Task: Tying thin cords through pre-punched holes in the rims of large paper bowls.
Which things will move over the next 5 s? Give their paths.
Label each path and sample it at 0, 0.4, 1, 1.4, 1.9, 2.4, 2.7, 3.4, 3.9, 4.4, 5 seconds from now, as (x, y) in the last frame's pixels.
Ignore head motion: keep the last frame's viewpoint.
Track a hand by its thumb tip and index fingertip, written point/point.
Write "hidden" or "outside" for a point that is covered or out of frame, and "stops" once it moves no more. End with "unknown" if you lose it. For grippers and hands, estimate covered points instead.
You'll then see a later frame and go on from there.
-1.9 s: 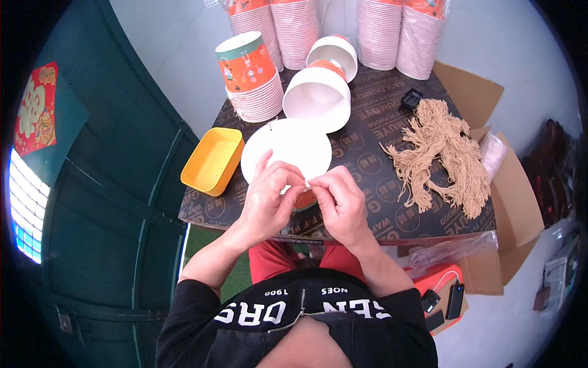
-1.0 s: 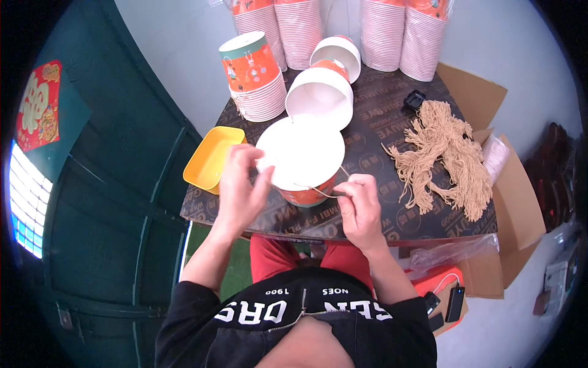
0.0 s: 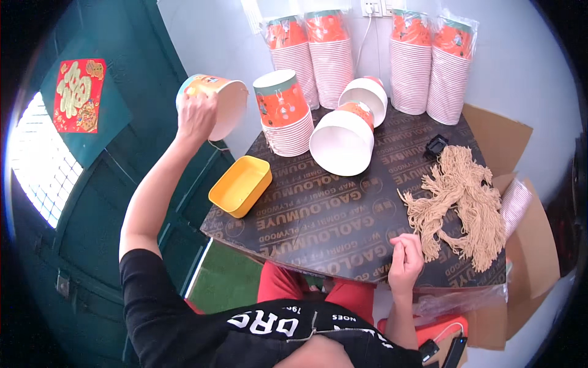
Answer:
orange printed paper bowl: (214, 107) (238, 74) (274, 79) (279, 90) (284, 96) (284, 96) (285, 97) (280, 98) stops
orange printed paper bowl: (341, 145) (341, 145) (341, 145) (341, 145) (341, 145) (341, 145) (341, 145) (341, 145) (349, 151) (350, 160) (340, 153)
left hand: (211, 102)/(208, 102) (255, 77)/(254, 75) (289, 91)/(290, 78) (278, 87)/(271, 67) (289, 101)/(279, 69) (290, 102)/(279, 70) (291, 103)/(280, 70) (312, 136)/(310, 130) (325, 156)/(321, 156) (307, 154)/(318, 158) (304, 162)/(311, 135)
right hand: (400, 243)/(395, 242) (398, 247)/(394, 246) (399, 247)/(396, 245) (396, 245)/(393, 244) (396, 240)/(393, 240) (396, 239)/(393, 240) (394, 241)/(392, 242) (378, 164)/(387, 159) (382, 161)/(388, 163) (381, 166)/(380, 169) (390, 159)/(372, 173)

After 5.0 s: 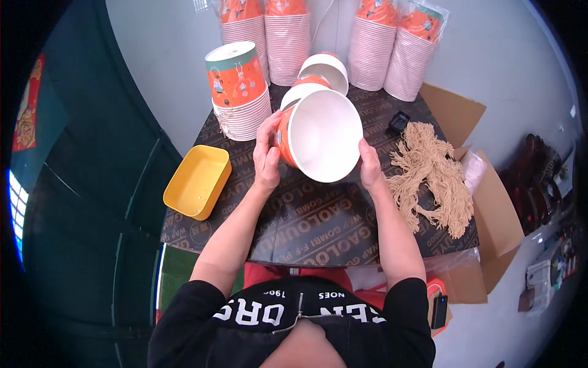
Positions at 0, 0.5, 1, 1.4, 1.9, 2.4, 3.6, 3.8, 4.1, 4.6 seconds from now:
orange printed paper bowl: (319, 135) (321, 182) (311, 166) (299, 152) (302, 150) (298, 150) stops
left hand: (275, 148)/(276, 116) (246, 119)/(277, 129) (278, 146)/(289, 128) (267, 155)/(274, 117) (285, 147)/(280, 119) (310, 160)/(309, 156) (314, 165)/(309, 160) stops
right hand: (364, 138)/(342, 152) (351, 148)/(348, 138) (344, 148)/(343, 138) (350, 140)/(339, 146) (333, 150)/(329, 153) (329, 154)/(326, 156) (323, 159)/(321, 162) stops

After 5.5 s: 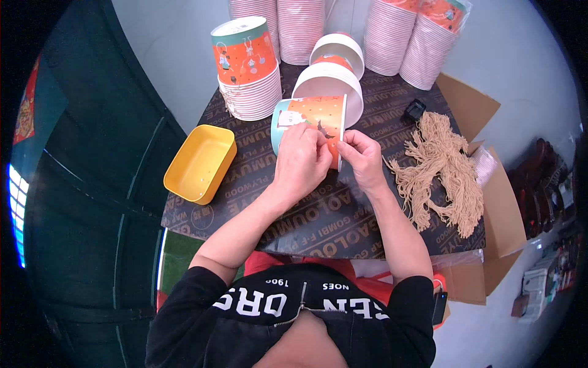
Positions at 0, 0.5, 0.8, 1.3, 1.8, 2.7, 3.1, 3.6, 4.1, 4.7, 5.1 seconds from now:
orange printed paper bowl: (310, 131) (309, 135) (311, 150) (284, 159) (284, 159) (284, 159) (284, 159) (284, 159) (284, 159) (274, 173) (277, 173)
thin tan cord: hidden hidden hidden hidden hidden (390, 212) (350, 211) (350, 215) (348, 218) (369, 212) (370, 211)
left hand: (321, 145)/(317, 144) (200, 143)/(195, 147) (174, 162)/(177, 154) (192, 158)/(193, 150) (199, 183)/(207, 179) (220, 207)/(227, 203) (251, 228)/(254, 224) (292, 242)/(289, 231) (273, 228)/(274, 228) (270, 210)/(272, 205) (260, 204)/(261, 195)
right hand: (337, 141)/(337, 147) (335, 145)/(338, 149) (321, 162)/(323, 156) (336, 193)/(337, 181) (416, 215)/(417, 214) (371, 235)/(374, 230) (303, 223)/(301, 226) (306, 225)/(296, 225) (298, 233)/(299, 232) (324, 223)/(328, 224) (322, 218)/(324, 218)

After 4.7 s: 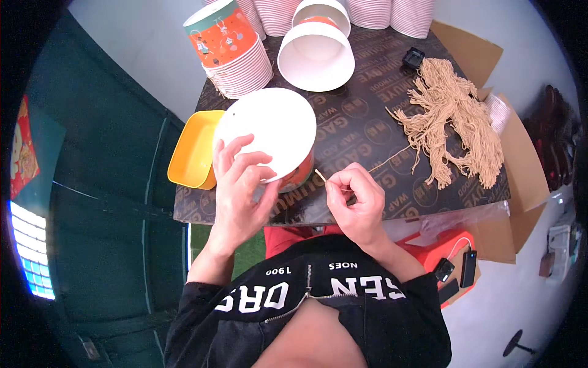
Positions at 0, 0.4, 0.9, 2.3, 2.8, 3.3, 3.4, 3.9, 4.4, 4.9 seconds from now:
thin tan cord: (377, 167) (378, 166) (377, 166) (377, 166) (377, 167) (377, 167) (378, 167) (374, 169) (372, 170) (391, 146)
left hand: (271, 181)/(269, 174) (257, 175)/(254, 165) (258, 166)/(257, 159) (294, 169)/(302, 156) (287, 160)/(286, 159) (296, 163)/(305, 154) (298, 163)/(303, 158) (277, 152)/(276, 156) (302, 152)/(305, 158) (316, 165)/(316, 163)
right hand: (330, 185)/(334, 186) (326, 180)/(329, 179) (322, 178)/(326, 176) (316, 171)/(321, 170) (316, 172)/(320, 164) (316, 168)/(319, 164) (316, 168)/(318, 163) (317, 174)/(320, 170) (317, 177)/(317, 176) (322, 157)/(329, 156)

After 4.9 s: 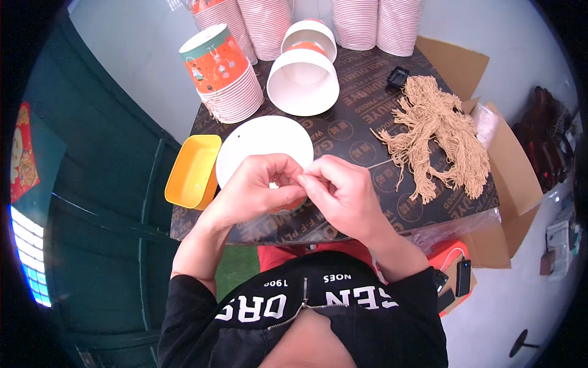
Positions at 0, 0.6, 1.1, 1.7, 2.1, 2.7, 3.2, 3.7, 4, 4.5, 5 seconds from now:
thin tan cord: (370, 167) (360, 168) (314, 167) (313, 165) (313, 167) (309, 162) (302, 163) (318, 156) (308, 164) (305, 175) (301, 174)
left hand: (300, 187)/(301, 185) (300, 184)/(298, 183) (303, 189)/(301, 184) (302, 181)/(294, 176) (299, 184)/(292, 179) (293, 176)/(290, 170) (299, 177)/(291, 170) (295, 174)/(288, 169) (288, 164)/(281, 162) (286, 174)/(284, 170) (291, 179)/(287, 174)
right hand: (305, 180)/(311, 179) (311, 184)/(307, 167) (320, 178)/(319, 173) (311, 186)/(316, 181) (314, 184)/(313, 178) (311, 177)/(307, 168) (305, 170)/(296, 171) (311, 176)/(311, 173) (318, 189)/(314, 184) (312, 172)/(314, 169) (307, 173)/(309, 170)

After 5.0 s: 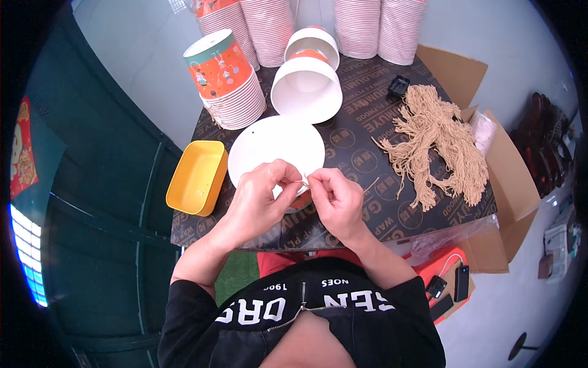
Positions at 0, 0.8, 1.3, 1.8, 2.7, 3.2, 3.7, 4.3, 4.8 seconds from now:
orange printed paper bowl: (277, 164) (277, 164) (277, 164) (277, 164) (262, 165) (275, 139) stops
thin tan cord: (306, 181) (307, 180) (339, 197) (355, 195) (323, 139) (327, 143) (297, 175) (283, 154) (305, 153)
left hand: (296, 187)/(292, 182) (294, 185)/(293, 182) (294, 188)/(291, 186) (267, 183)/(271, 181) (303, 182)/(298, 176) (317, 191)/(309, 156) (295, 201)/(299, 196) (290, 212)/(290, 211) (285, 213)/(287, 212)
right hand: (312, 180)/(314, 178) (312, 181)/(307, 184) (354, 181)/(354, 176) (369, 179)/(369, 176) (355, 170)/(338, 157) (366, 138)/(324, 129) (301, 179)/(294, 166) (287, 210)/(281, 197) (293, 206)/(291, 198)

